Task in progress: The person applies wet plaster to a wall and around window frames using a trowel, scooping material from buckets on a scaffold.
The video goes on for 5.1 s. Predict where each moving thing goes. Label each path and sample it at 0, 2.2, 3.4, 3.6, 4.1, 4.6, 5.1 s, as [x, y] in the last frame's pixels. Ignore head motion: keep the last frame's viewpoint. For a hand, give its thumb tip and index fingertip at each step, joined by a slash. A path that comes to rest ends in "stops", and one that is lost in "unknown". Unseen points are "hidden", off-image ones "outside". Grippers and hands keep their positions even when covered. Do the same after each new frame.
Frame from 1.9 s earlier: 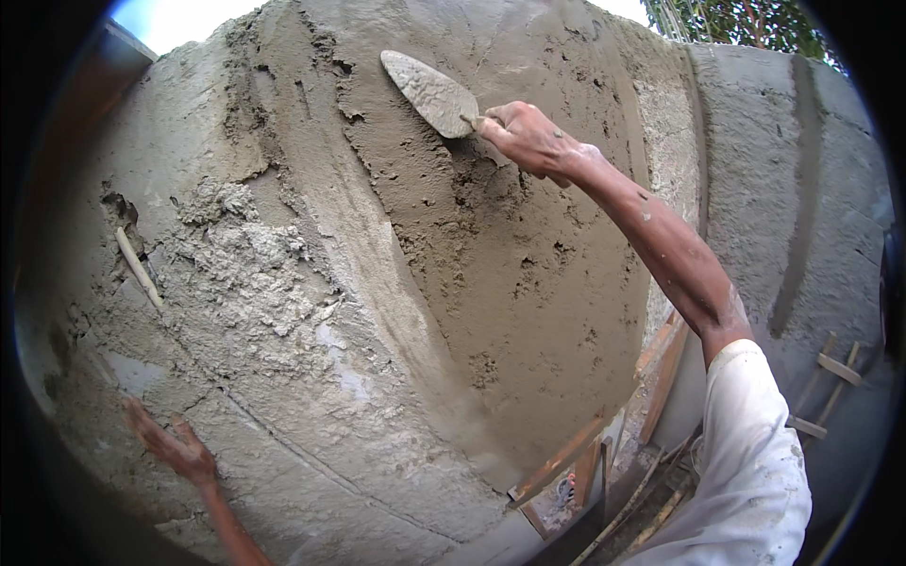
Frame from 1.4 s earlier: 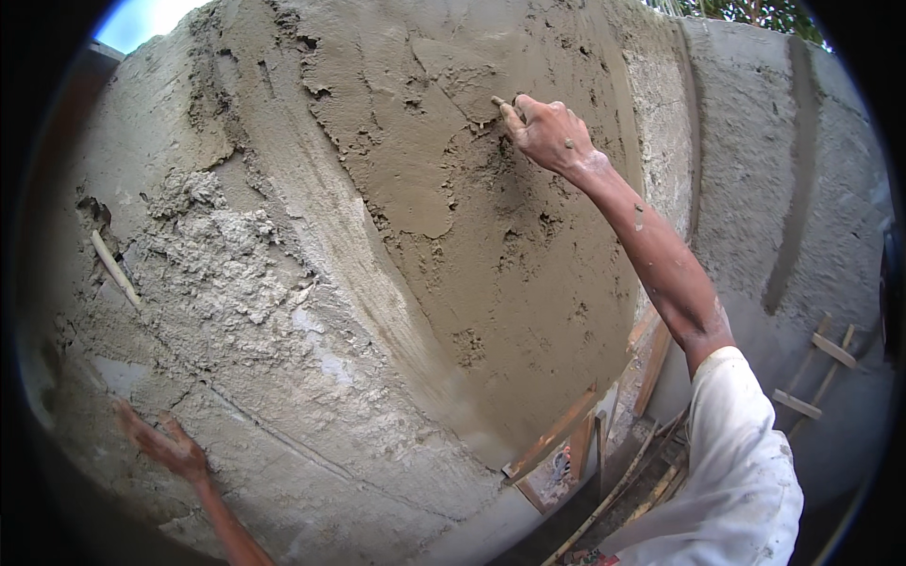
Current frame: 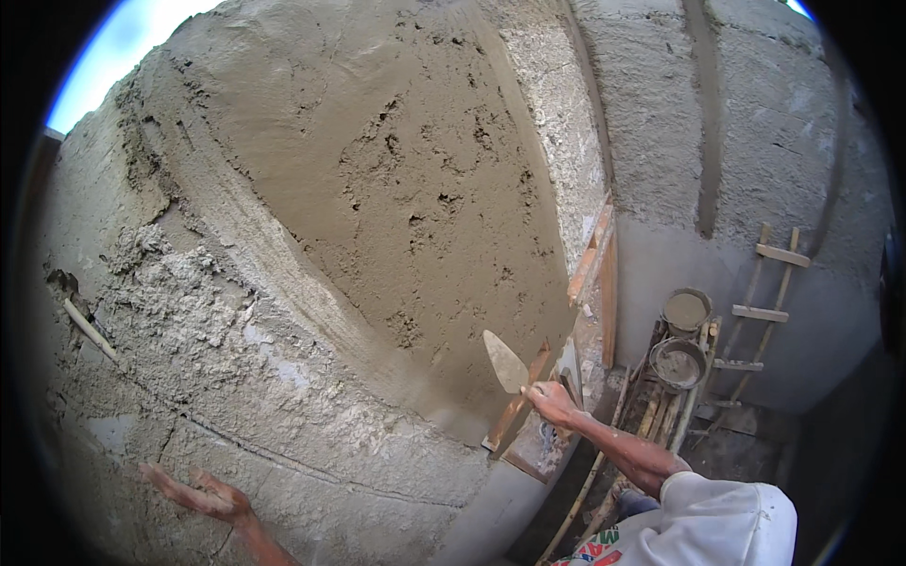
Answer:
pointed steel trowel with wooden handle: [508, 366] [625, 301] [520, 162] [504, 143] [487, 121] [522, 155] [469, 123]
left hand: [196, 468]/[154, 461] [292, 418]/[257, 406] [253, 369]/[202, 359] unknown
right hand: [526, 392]/[534, 404] [632, 326]/[626, 326] [529, 187]/[527, 202] [511, 166]/[509, 179] [506, 142]/[517, 150] [524, 172]/[526, 186] [494, 145]/[505, 151]

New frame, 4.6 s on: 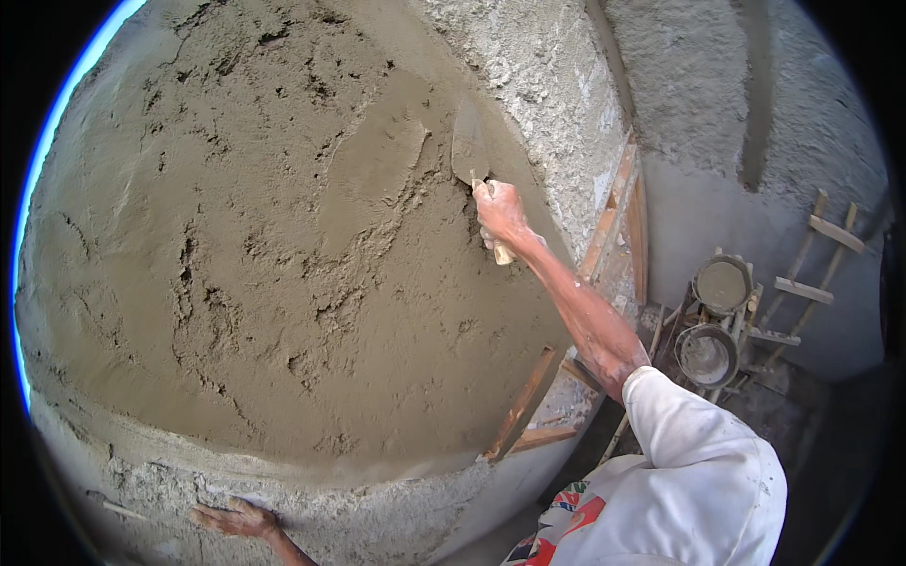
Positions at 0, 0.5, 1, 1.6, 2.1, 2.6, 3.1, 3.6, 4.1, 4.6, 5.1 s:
pointed steel trowel with wooden handle: [470, 153] [358, 145] [447, 264] [707, 391] [701, 362] [692, 363] [658, 349] [704, 248] [484, 304] [460, 202] [478, 227]
left hand: [231, 499]/[195, 505] [229, 504]/[192, 512] [228, 501]/[194, 509] [421, 470]/[385, 454] [469, 431]/[440, 411] [462, 424]/[428, 405] [325, 503]/[287, 508] [210, 494]/[174, 494] stops
right hand: [476, 182]/[483, 201] [404, 171]/[429, 169] [469, 293]/[480, 300] [709, 410]/[716, 411] [710, 376]/[715, 376] [699, 386]/[701, 386] [661, 382]/[658, 381] [631, 276]/[662, 267] [513, 340]/[509, 345] [471, 229]/[471, 249] [486, 259]/[486, 277]

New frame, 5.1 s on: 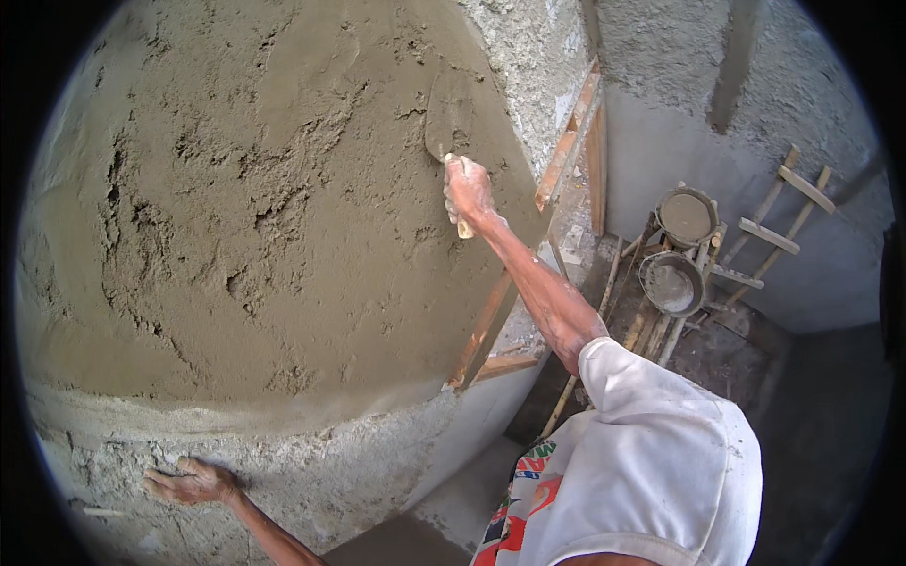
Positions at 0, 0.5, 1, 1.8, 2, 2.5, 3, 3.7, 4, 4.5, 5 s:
pointed steel trowel with wooden handle: [440, 127] [459, 140] [524, 302] [665, 302] [666, 298] [673, 281] [710, 250] [509, 250] [505, 195] [406, 225] [465, 228]
left hand: [180, 458]/[146, 470] [182, 465]/[147, 472] [215, 439]/[175, 437] [427, 367]/[400, 354] [430, 360]/[405, 347] [361, 396]/[331, 386] [211, 463]/[171, 460] [208, 460]/[167, 454] [209, 461]/[168, 459] stops
right hand: [449, 161]/[449, 180] [480, 161]/[487, 172] [542, 322]/[542, 324] [674, 314]/[677, 314] [670, 313]/[672, 312] [677, 301]/[680, 299] [667, 277]/[669, 266] [522, 276]/[514, 290] [506, 215]/[502, 230] [427, 258]/[435, 272] [473, 261]/[475, 276]

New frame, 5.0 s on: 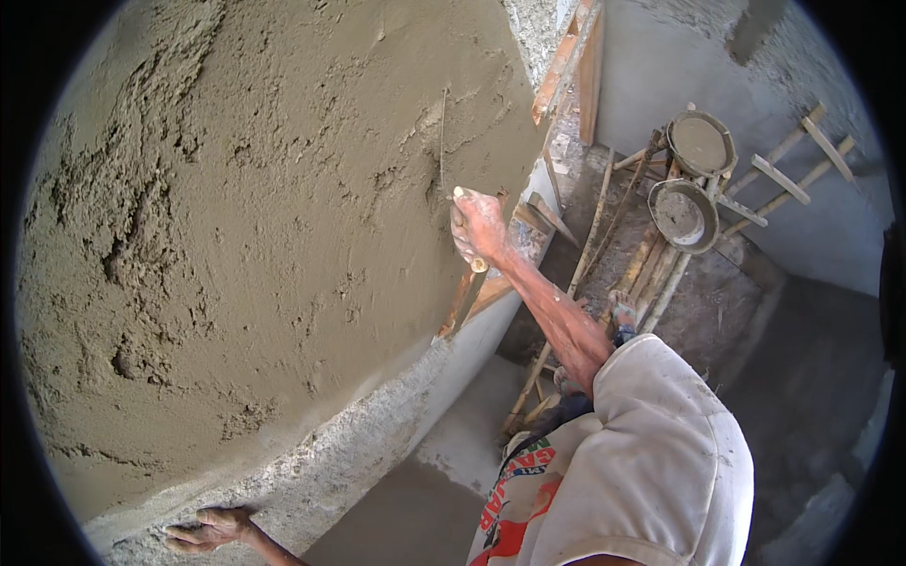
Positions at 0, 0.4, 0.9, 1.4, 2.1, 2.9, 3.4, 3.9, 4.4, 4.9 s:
pointed steel trowel with wooden handle: [446, 153] [365, 242] [561, 315] [702, 215] [674, 225] [596, 284] hidden [310, 427] [209, 352] hidden
left hand: [200, 517]/[166, 525] [195, 514]/[161, 523] [202, 505]/[173, 524] [384, 392]/[340, 389] [375, 360]/[345, 329] [277, 486]/[245, 493] [191, 532]/[169, 551] stops
right hand: [460, 197]/[464, 217] [384, 283]/[396, 284] [570, 343]/[570, 350] [710, 233]/[715, 235] [685, 248]/[686, 249] [605, 327]/[594, 321] [694, 510]/[787, 492] [374, 453]/[379, 435] [259, 362]/[286, 350] [192, 24]/[255, 10]

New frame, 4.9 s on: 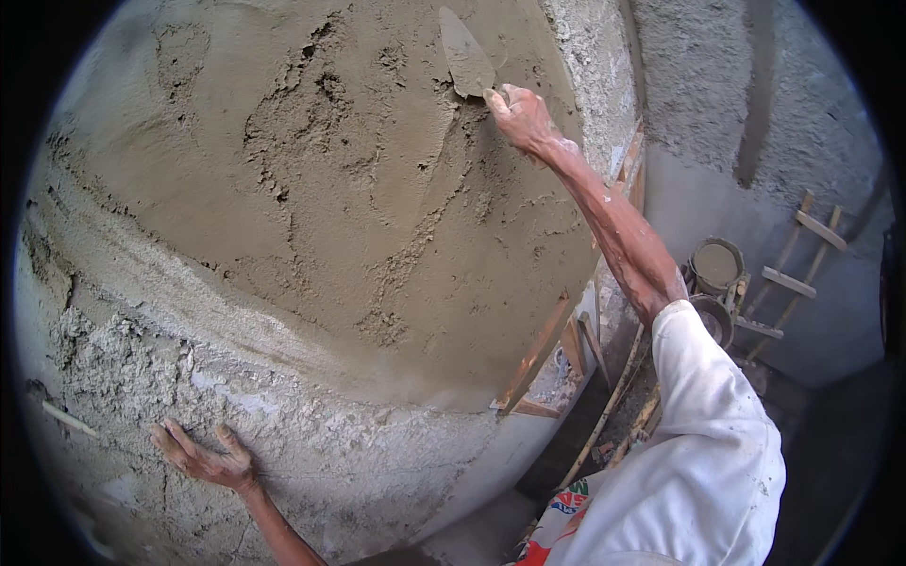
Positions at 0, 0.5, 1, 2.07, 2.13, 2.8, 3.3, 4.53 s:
pointed steel trowel with wooden handle: [469, 62] [469, 119] [395, 326] [719, 320] [714, 322] [694, 330] [662, 310] [398, 348]
left hand: [216, 425]/[168, 420] [215, 431]/[168, 424] [216, 417]/[168, 410] [470, 389]/[428, 364] [476, 385]/[435, 360] [456, 365]/[414, 338] [341, 423]/[261, 429] [205, 402]/[157, 399]
right hand: [484, 97]/[504, 110] [495, 158]/[515, 162] [422, 359]/[438, 360] [723, 336]/[725, 338] [720, 337]/[722, 337] [700, 351]/[702, 353] [668, 336]/[666, 338] [445, 382]/[464, 371]

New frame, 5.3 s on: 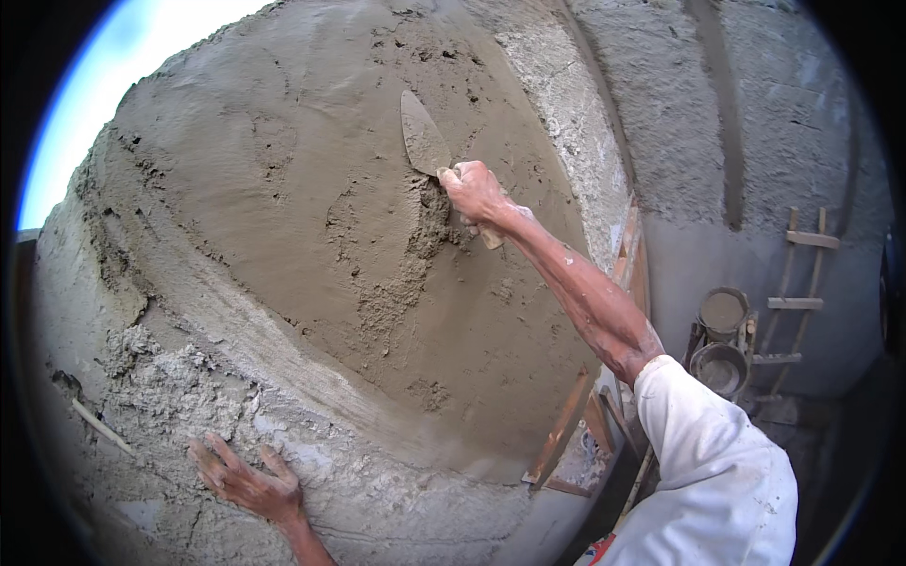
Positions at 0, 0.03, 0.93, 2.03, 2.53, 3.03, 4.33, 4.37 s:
pointed steel trowel with wooden handle: [426, 143] [417, 151] [427, 280] [721, 437] [739, 364] [718, 378] [474, 170] [476, 226]
left hand: [256, 447]/[213, 435] [255, 448]/[211, 436] [260, 442]/[213, 431] [375, 479]/[307, 463] unknown
right hand: [440, 172]/[458, 193] [434, 184]/[452, 207] [452, 314]/[468, 325] [721, 453]/[724, 457] [742, 377]/[746, 378] [725, 390]/[727, 392] [533, 214]/[517, 198] [544, 249]/[529, 232]

